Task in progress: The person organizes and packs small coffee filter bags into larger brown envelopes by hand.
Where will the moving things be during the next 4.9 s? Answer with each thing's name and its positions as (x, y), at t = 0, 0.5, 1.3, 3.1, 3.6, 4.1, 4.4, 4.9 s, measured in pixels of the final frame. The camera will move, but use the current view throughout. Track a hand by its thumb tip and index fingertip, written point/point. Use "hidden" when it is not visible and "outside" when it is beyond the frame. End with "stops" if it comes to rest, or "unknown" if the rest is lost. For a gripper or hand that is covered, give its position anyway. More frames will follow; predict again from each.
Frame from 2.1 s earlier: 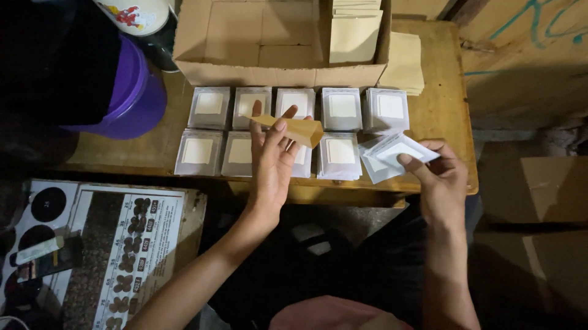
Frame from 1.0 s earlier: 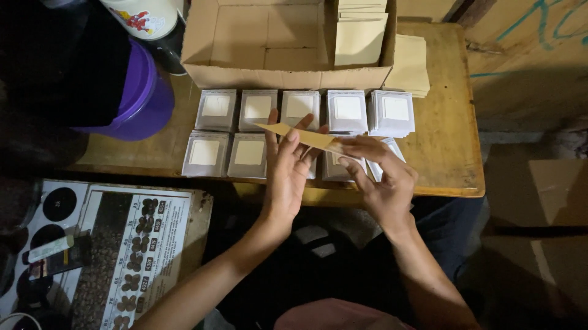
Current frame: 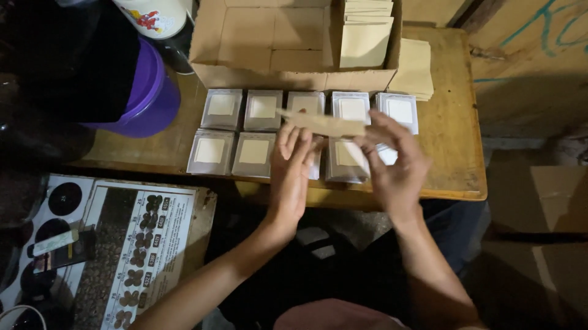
brown paper envelope: (323, 125) (341, 118) outside hidden outside stops
brown paper envelope: (413, 69) (413, 69) (413, 69) (413, 69) (413, 69) (414, 67) (425, 66) (458, 53)
left hand: (305, 134)/(291, 115) (345, 143)/(328, 134) outside outside outside (307, 59)/(306, 28) (326, 69)/(326, 44) (373, 113)/(366, 83)
right hand: (354, 138)/(370, 116) (356, 113)/(374, 89) outside unknown

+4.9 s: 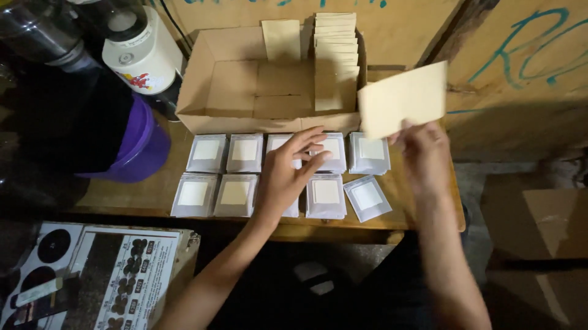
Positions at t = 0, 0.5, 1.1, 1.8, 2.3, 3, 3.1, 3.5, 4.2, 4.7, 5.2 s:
brown paper envelope: (403, 100) (345, 168) (333, 178) (335, 184) (336, 185) (333, 185) (337, 187) (336, 188) (334, 187) (356, 175) (315, 183)
left hand: (329, 155)/(323, 128) (322, 174)/(321, 182) (305, 172)/(307, 181) (306, 180)/(308, 187) (308, 177)/(312, 182) (305, 183)/(307, 191) (306, 180)/(303, 190) (304, 179)/(305, 190) (301, 172)/(307, 176) (318, 187)/(315, 174) (331, 209)/(287, 150)
right hand: (402, 126)/(406, 133) (374, 167)/(386, 149) (364, 180)/(386, 162) (363, 183)/(385, 170) (361, 184)/(375, 173) (358, 189)/(354, 183) (369, 191)/(364, 191) (358, 192)/(346, 179) (364, 194)/(353, 178) (387, 180)/(372, 165) (329, 216)/(326, 207)

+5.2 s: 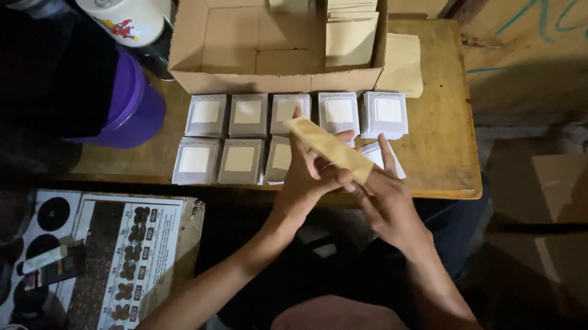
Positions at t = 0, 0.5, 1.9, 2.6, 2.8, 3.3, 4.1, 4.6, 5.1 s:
brown paper envelope: (333, 149) (311, 141) (298, 132) (307, 140) (307, 140) (306, 140) (315, 144) (317, 148) (325, 131)
white coffee filter bag: (379, 160) (379, 160) (388, 164) (371, 164) (367, 166) (366, 168) (352, 172) hidden hidden
left hand: (354, 179)/(299, 111) (338, 155)/(284, 114) (315, 139)/(271, 108) (315, 140)/(281, 125) (318, 145)/(282, 122) (325, 153)/(282, 114) (334, 157)/(290, 118) (332, 160)/(298, 125) (302, 141)/(285, 124)
right hand: (347, 185)/(343, 176) (349, 187)/(350, 170) (379, 175)/(398, 148) (361, 168)/(373, 160) (357, 167)/(366, 159) (362, 167)/(364, 159) (350, 166)/(349, 164) (352, 166)/(345, 162) (345, 148)/(349, 141)

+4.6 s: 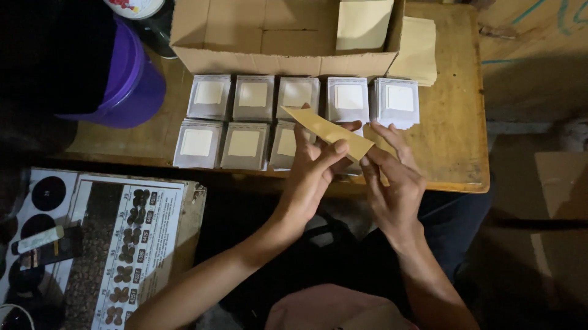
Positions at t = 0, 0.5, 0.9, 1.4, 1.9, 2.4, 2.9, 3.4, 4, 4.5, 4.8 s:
brown paper envelope: (330, 132) (339, 114) (346, 130) (333, 113) (318, 16) outside outside outside outside outside outside
brown paper envelope: (416, 50) (416, 50) (416, 50) (416, 50) (416, 50) (416, 50) (416, 50) (416, 50) (416, 50) (416, 50) (425, 40)
left hand: (346, 145)/(308, 108) (315, 124)/(295, 106) (336, 134)/(332, 103) (317, 111)/(298, 139) outside outside outside outside outside (311, 4)/outside (317, 36)/(320, 5)
right hand: (366, 152)/(360, 148) (359, 134)/(364, 126) (364, 114)/(363, 106) (345, 95)/(363, 106) outside outside outside outside outside outside (418, 37)/(444, 28)

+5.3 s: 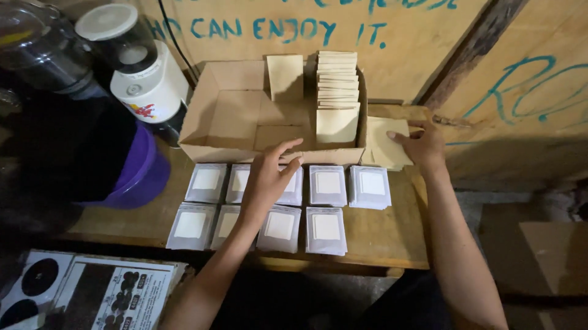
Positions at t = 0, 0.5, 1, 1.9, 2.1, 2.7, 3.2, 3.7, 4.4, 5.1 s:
brown paper envelope: (388, 142) (388, 121) (327, 158) (317, 176) (312, 175) (315, 177) (328, 162) (316, 164) stops
left hand: (303, 159)/(303, 140) (326, 170)/(322, 147) (314, 166)/(309, 170) (298, 189)/(297, 185) (295, 186)/(295, 184) (293, 189)/(295, 185) (307, 168)/(307, 167) (296, 175)/(296, 181) (299, 171)/(303, 173) (303, 178)/(300, 170)
right hand: (394, 134)/(411, 125) (387, 125)/(403, 110) (347, 151)/(353, 140) (340, 172)/(352, 153) (337, 172)/(348, 153) (342, 170)/(357, 157) (352, 158)/(368, 147) (347, 159)/(353, 157) (341, 161)/(348, 158) (353, 162)/(350, 158)

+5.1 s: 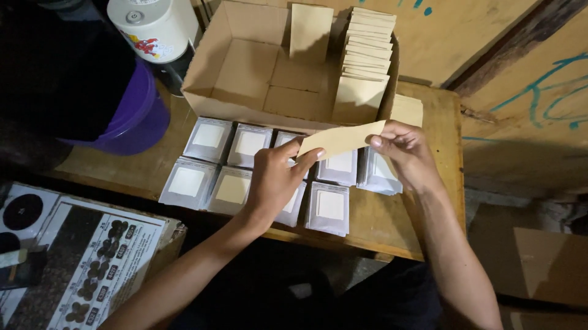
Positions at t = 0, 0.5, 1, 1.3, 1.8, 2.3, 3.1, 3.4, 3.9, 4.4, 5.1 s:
brown paper envelope: (341, 140) (339, 148) (347, 135) (345, 132) (342, 145) (348, 133) (307, 140) (294, 136) (274, 125) (269, 127) (275, 135)
white coffee filter bag: (381, 171) (381, 171) (381, 171) (381, 171) (381, 171) (381, 171) (381, 171) (381, 171) (381, 171) (381, 171) (397, 180)
left hand: (317, 151)/(315, 142) (314, 156)/(314, 149) (319, 149)/(316, 139) (314, 146)/(313, 137) (307, 135)/(311, 133) (314, 151)/(311, 135) (344, 181)/(308, 116) (330, 165)/(301, 121) (311, 143)/(260, 106) (304, 140)/(253, 106) (300, 149)/(260, 117)
right hand: (373, 142)/(370, 137) (372, 154)/(361, 141) (384, 141)/(372, 132) (383, 135)/(370, 125) (377, 138)/(362, 130) (388, 137)/(377, 123) (334, 178)/(328, 164) (324, 180)/(320, 166) (386, 117)/(394, 119) (385, 166)/(410, 165) (403, 177)/(410, 176)

